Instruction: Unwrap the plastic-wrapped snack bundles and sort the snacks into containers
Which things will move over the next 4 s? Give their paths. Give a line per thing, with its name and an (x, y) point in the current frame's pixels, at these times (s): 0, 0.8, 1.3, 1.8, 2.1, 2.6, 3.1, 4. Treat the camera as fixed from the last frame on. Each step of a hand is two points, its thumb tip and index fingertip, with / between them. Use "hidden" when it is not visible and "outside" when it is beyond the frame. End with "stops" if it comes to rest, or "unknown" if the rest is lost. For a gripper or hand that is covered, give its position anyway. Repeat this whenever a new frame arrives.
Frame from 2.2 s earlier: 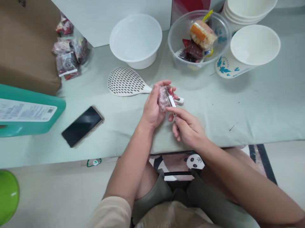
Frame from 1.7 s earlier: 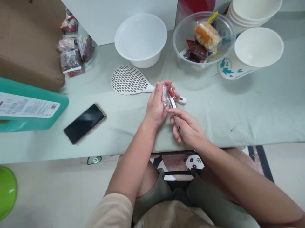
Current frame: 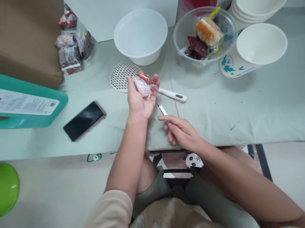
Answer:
white utility knife: (165, 115) (225, 97) (231, 100) stops
clear plastic wrap: (145, 86) (181, 98) (188, 100) (185, 104) (182, 106) (181, 104) (178, 102) (180, 101)
left hand: (126, 73)/(139, 69) (182, 88)/(183, 87) (192, 95)/(190, 92) (194, 109)/(189, 99) (187, 107)/(187, 97) (188, 101)/(184, 94) (180, 112)/(183, 94) (185, 111)/(186, 92)
right hand: (167, 126)/(155, 121) (210, 103)/(212, 96) (189, 109)/(192, 112) (185, 107)/(193, 101) (189, 108)/(190, 102) (185, 110)/(184, 109) (191, 105)/(191, 108) (189, 106)/(193, 104)

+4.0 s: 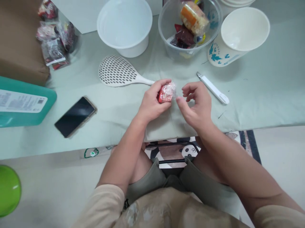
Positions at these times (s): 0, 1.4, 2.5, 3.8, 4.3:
clear plastic wrap: (168, 92) (183, 84) (181, 87) (177, 90) (170, 87)
red and white patterned snack packet: (164, 95) (165, 92) (159, 94) (162, 103) (165, 104)
dark red and gold candy: hidden (179, 83) (177, 88) (178, 93) (175, 91)
left hand: (172, 102)/(173, 83) (164, 90)/(159, 79) (149, 94)/(152, 87) (150, 85)/(138, 79) (149, 78)/(145, 89)
right hand: (175, 97)/(179, 94) (222, 69)/(210, 80) (213, 74)/(211, 83) (207, 89)/(215, 80) (175, 102)/(168, 103)

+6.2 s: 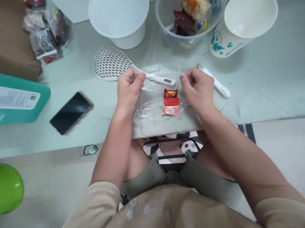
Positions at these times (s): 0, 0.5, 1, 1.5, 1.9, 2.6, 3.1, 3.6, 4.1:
clear plastic wrap: (158, 95) (162, 91) (163, 89) (165, 95) (166, 97) (166, 100) (164, 101) stops
red and white patterned snack packet: (171, 110) (171, 110) (171, 110) (171, 110) (171, 110) (175, 115) (174, 110) (180, 96) (180, 94)
left hand: (147, 69)/(137, 83) (132, 66)/(128, 83) unknown
right hand: (178, 75)/(181, 80) (192, 63)/(193, 78) (202, 69)/(203, 65) (186, 115)/(186, 117) (192, 116)/(192, 119) (172, 118)/(164, 99) (175, 111)/(167, 102) (181, 98)/(178, 94) (174, 109)/(173, 103)

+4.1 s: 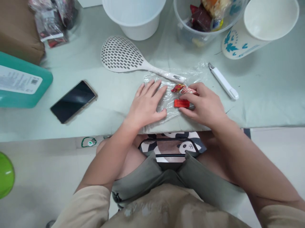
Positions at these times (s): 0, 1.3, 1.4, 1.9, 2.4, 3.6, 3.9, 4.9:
clear plastic wrap: (172, 98) (172, 100) (172, 102) (172, 102) (170, 98) (178, 93) (171, 84) (171, 84)
red and white patterned snack packet: (189, 91) (192, 87) (192, 88) (180, 94) (179, 94) (195, 91) (192, 85) outside
plain red snack packet: (182, 103) (200, 88) (197, 90) (184, 94) (186, 93) (200, 92) (192, 91) outside
dark red and gold candy: (178, 88) (178, 88) (178, 88) (173, 96) hidden (167, 79) (183, 91) hidden
left hand: (163, 109)/(166, 87) (163, 109)/(166, 86) (163, 109)/(167, 85) (173, 99)/(175, 92) (166, 82)/(173, 79) (177, 87)/(173, 73) (186, 94)/(191, 79) (170, 71)/(172, 73)
right hand: (180, 106)/(179, 101) (200, 78)/(194, 82) (197, 80)/(194, 81) (182, 85)/(180, 88) (183, 82)/(176, 88) (197, 82)/(197, 85) (193, 80)/(190, 79) (193, 7)/outside

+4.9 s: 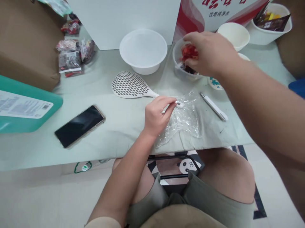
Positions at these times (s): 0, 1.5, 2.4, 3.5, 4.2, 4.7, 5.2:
clear plastic wrap: (181, 118) (176, 119) (177, 115) (179, 108) (182, 110) (184, 107) (174, 111)
plain red snack packet: (192, 53) (186, 62) stops
left hand: (177, 102)/(178, 103) (149, 103)/(150, 104) (155, 92)/(149, 100) (153, 103)/(155, 98) (158, 105)/(159, 100) (157, 107)/(161, 106) (142, 84)/(148, 100)
right hand: (189, 61)/(184, 44) (200, 97)/(203, 98) (201, 98)/(202, 93) (200, 98)/(200, 97) (211, 100)/(208, 109) (208, 103)/(205, 108) (200, 115)/(195, 113)

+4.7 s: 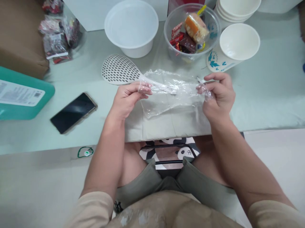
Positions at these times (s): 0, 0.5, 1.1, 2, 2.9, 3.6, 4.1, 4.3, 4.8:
clear plastic wrap: (172, 92) (161, 96) (165, 96) (168, 94) stops
left hand: (145, 93)/(148, 92) (126, 67)/(134, 85) (145, 82)/(136, 74) (147, 89)/(143, 86) (148, 92)/(143, 83) (150, 88)/(143, 81) (147, 88)/(142, 87) (142, 85)/(143, 90) (150, 92)/(145, 90)
right hand: (199, 87)/(196, 93) (190, 100)/(184, 98) (191, 89)/(193, 89) (185, 94)/(192, 90) (185, 93)/(192, 88) (182, 95)/(189, 92) (186, 91)/(191, 92) (197, 79)/(189, 93) (182, 95)/(187, 94)

